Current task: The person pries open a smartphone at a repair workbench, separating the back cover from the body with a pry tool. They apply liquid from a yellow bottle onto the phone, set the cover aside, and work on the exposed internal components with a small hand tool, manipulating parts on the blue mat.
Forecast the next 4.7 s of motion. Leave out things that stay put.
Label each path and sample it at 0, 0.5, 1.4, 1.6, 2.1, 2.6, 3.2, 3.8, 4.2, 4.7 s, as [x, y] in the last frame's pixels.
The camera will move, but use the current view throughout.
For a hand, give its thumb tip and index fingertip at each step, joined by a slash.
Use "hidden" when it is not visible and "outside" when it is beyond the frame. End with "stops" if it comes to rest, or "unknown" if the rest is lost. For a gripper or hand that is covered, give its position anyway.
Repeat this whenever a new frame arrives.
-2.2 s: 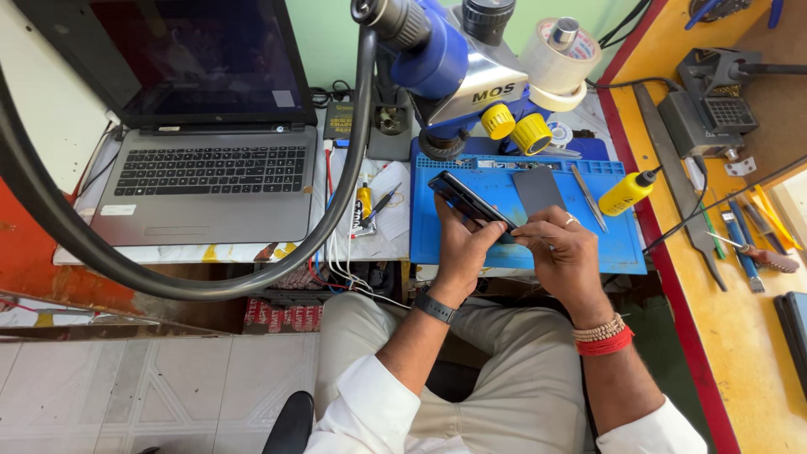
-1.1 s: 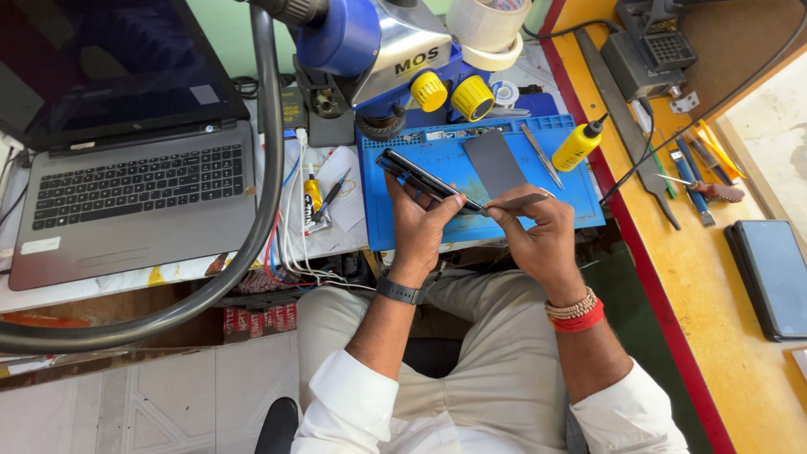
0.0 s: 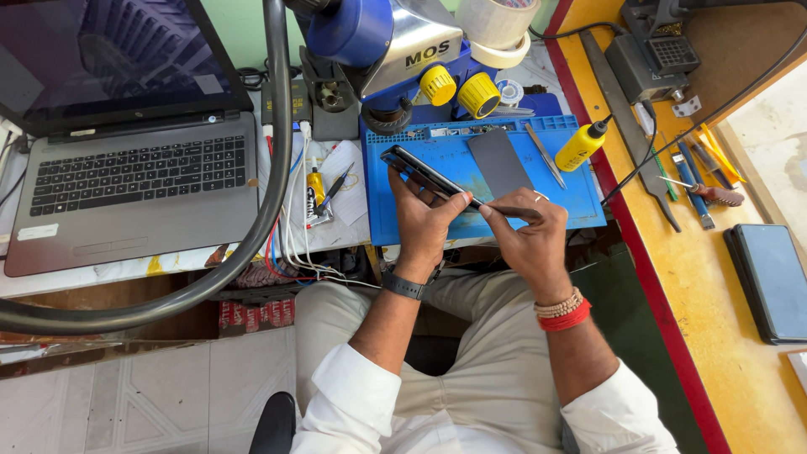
flat metal pry tool: [511, 211] [514, 217] [533, 227] [526, 226] [521, 238] [515, 223] [512, 224] [521, 228] [524, 235] [511, 242]
left hand: [465, 198]/[404, 153] [468, 194]/[401, 154] [462, 198]/[404, 155] [463, 199]/[408, 155] [450, 192]/[413, 156] [438, 188]/[416, 166] [454, 196]/[406, 154] [460, 198]/[406, 154] [460, 203]/[408, 153] [460, 207]/[403, 150]
right hand: [485, 208]/[489, 207] [487, 204]/[489, 204] [503, 217]/[509, 212] [494, 214]/[499, 210] [501, 226]/[507, 224] [490, 214]/[496, 209] [485, 215]/[490, 211] [498, 219]/[506, 217] [494, 220]/[502, 216] [483, 226]/[492, 220]

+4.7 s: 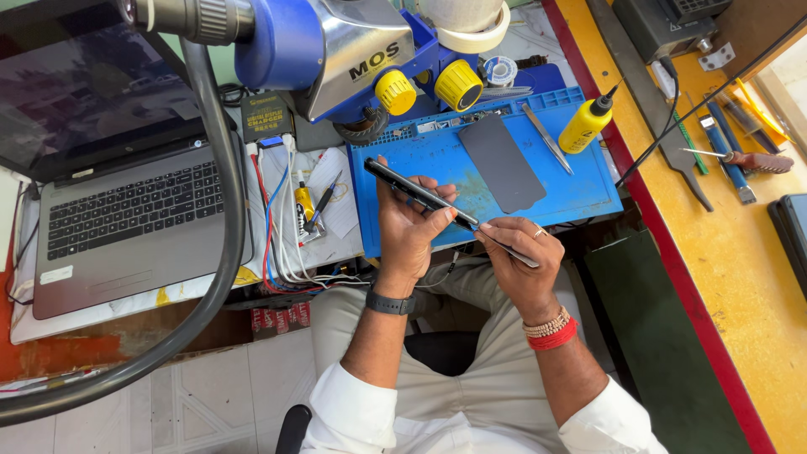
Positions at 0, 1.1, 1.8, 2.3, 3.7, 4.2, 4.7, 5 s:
black smartphone: [421, 194] [414, 190] [411, 191] [416, 190] [411, 181] [427, 181] [428, 184] [432, 186]
flat metal pry tool: [508, 248] [507, 249] [497, 250] [498, 256] [517, 245] [486, 211] [474, 209] [476, 219]
left hand: [450, 213]/[386, 155] [437, 203]/[403, 169] [427, 199]/[404, 167] [433, 200]/[403, 163] [415, 186]/[412, 168] [446, 198]/[406, 152] [443, 206]/[407, 152] [449, 198]/[409, 151]
right hand: [476, 232]/[485, 227] [477, 231]/[484, 227] [470, 230]/[478, 228] [469, 231]/[478, 231] [491, 233]/[494, 241] [463, 217]/[465, 192] [466, 210]/[464, 192] [463, 215]/[460, 196]

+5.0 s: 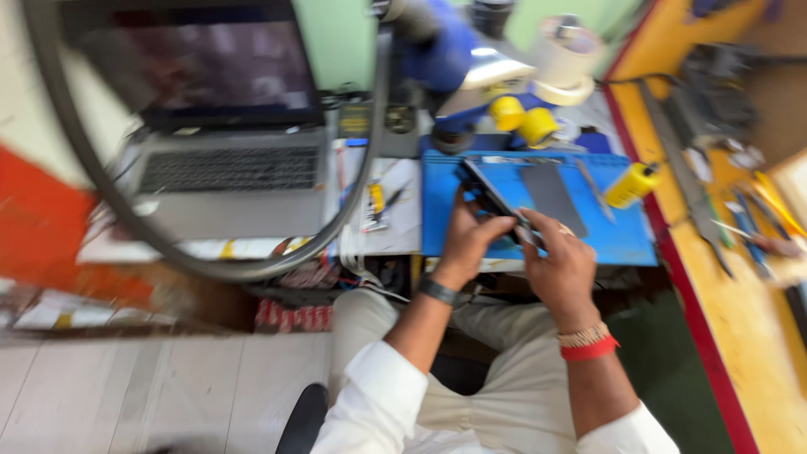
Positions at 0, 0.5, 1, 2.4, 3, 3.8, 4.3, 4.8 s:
black smartphone: [497, 204] [495, 200] [542, 202] [532, 204] [542, 192] [534, 204] stops
flat metal pry tool: [533, 237] [577, 223] [624, 207] [578, 157] [600, 181] [631, 216] [606, 200] [603, 210]
left hand: [508, 218]/[478, 174] [509, 213]/[486, 180] [517, 215]/[490, 208] [541, 197]/[540, 178] [560, 203]/[549, 180] [530, 195]/[538, 180] [524, 197]/[533, 185] [524, 198]/[533, 190]
right hand: [522, 232]/[524, 215] [526, 242]/[531, 228] [597, 208]/[594, 209] [545, 162]/[540, 168] [535, 206]/[541, 185] [608, 207]/[600, 194] [575, 197]/[582, 190] [576, 203]/[582, 200]

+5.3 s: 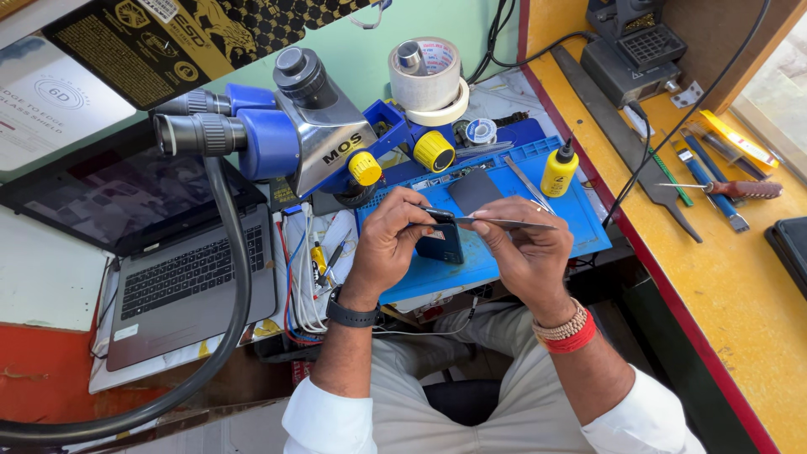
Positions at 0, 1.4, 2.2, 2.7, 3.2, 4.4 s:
black smartphone: [439, 236] [439, 232] [440, 231] [438, 232] [435, 233] [421, 230]
flat metal pry tool: [507, 223] [501, 221] [510, 227] [494, 228] [497, 220] [448, 203]
left hand: [430, 227]/[429, 222] [445, 234]/[438, 222] [440, 234]/[434, 226] [439, 234]/[433, 227] [440, 242]/[440, 225] [420, 235]/[412, 222]
right hand: [475, 224]/[478, 216] [466, 219]/[465, 218] [480, 225]/[481, 219] [463, 225]/[466, 218] [463, 220]/[463, 218] [485, 203]/[494, 206]

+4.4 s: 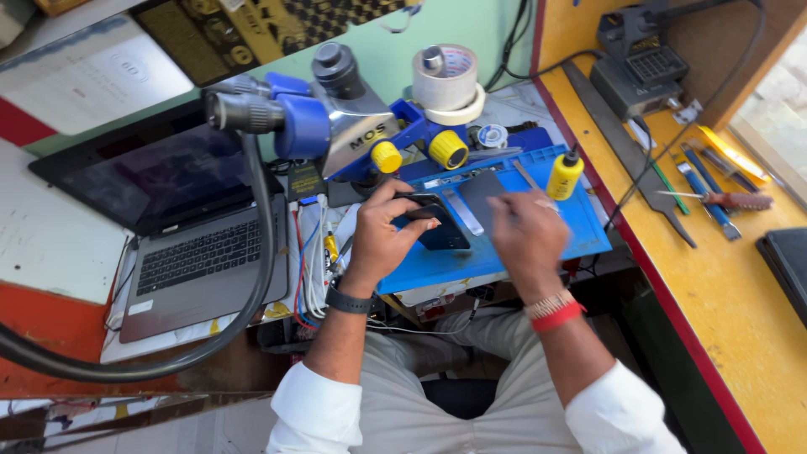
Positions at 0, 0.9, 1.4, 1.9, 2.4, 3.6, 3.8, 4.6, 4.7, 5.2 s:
black smartphone: [434, 221] [420, 229] [414, 241] stops
yellow squeeze bottle: [565, 175] [551, 169] [456, 243] [449, 243] [443, 243] [441, 244] [441, 244] [453, 249] [455, 251] [474, 260]
left hand: [433, 225]/[426, 213] [405, 229]/[398, 221] [400, 230]/[394, 220] [400, 233]/[394, 222] stops
right hand: [494, 200]/[502, 203] [536, 173]/[565, 153] [455, 254]/[451, 215] [444, 254]/[443, 218] [438, 255]/[435, 219] [435, 253]/[430, 219] [434, 254]/[430, 220] [445, 261]/[441, 226] [447, 262]/[443, 227] [464, 273]/[462, 235]

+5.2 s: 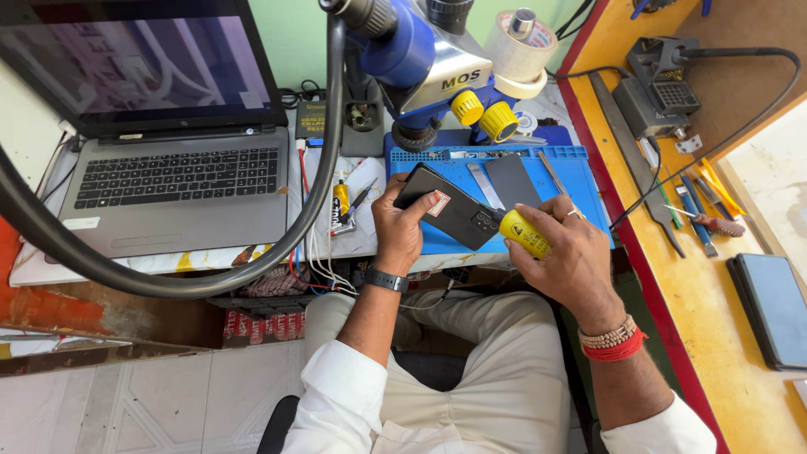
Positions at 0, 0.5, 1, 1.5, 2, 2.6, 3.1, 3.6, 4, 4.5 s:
black smartphone: [448, 207] [449, 208] [449, 208] [450, 208] [468, 193] [463, 201] [463, 199] [464, 200] [463, 200] [458, 196]
flat metal pry tool: [485, 187] [485, 187] [485, 187] [485, 187] [485, 187] [485, 187] [485, 187] [485, 187] [485, 187] [470, 199]
yellow squeeze bottle: [526, 233] [534, 243] [547, 251] [571, 258] [602, 174] [589, 166] stops
left hand: [438, 194]/[430, 182] [437, 193]/[428, 179] [435, 195]/[427, 180] [435, 194]/[427, 178] [468, 189]/[461, 180] [464, 210]/[462, 198] [462, 208]/[462, 194] [466, 214]/[462, 203] [462, 212]/[458, 205] [453, 206]/[457, 192]
right hand: [511, 244]/[518, 207] [522, 251]/[529, 217] [534, 260]/[542, 227] [556, 265]/[569, 236] [593, 166]/[626, 151] [589, 182]/[611, 175] [516, 223]/[543, 215] [487, 214]/[512, 197] [483, 202]/[492, 202] [471, 203]/[473, 192]

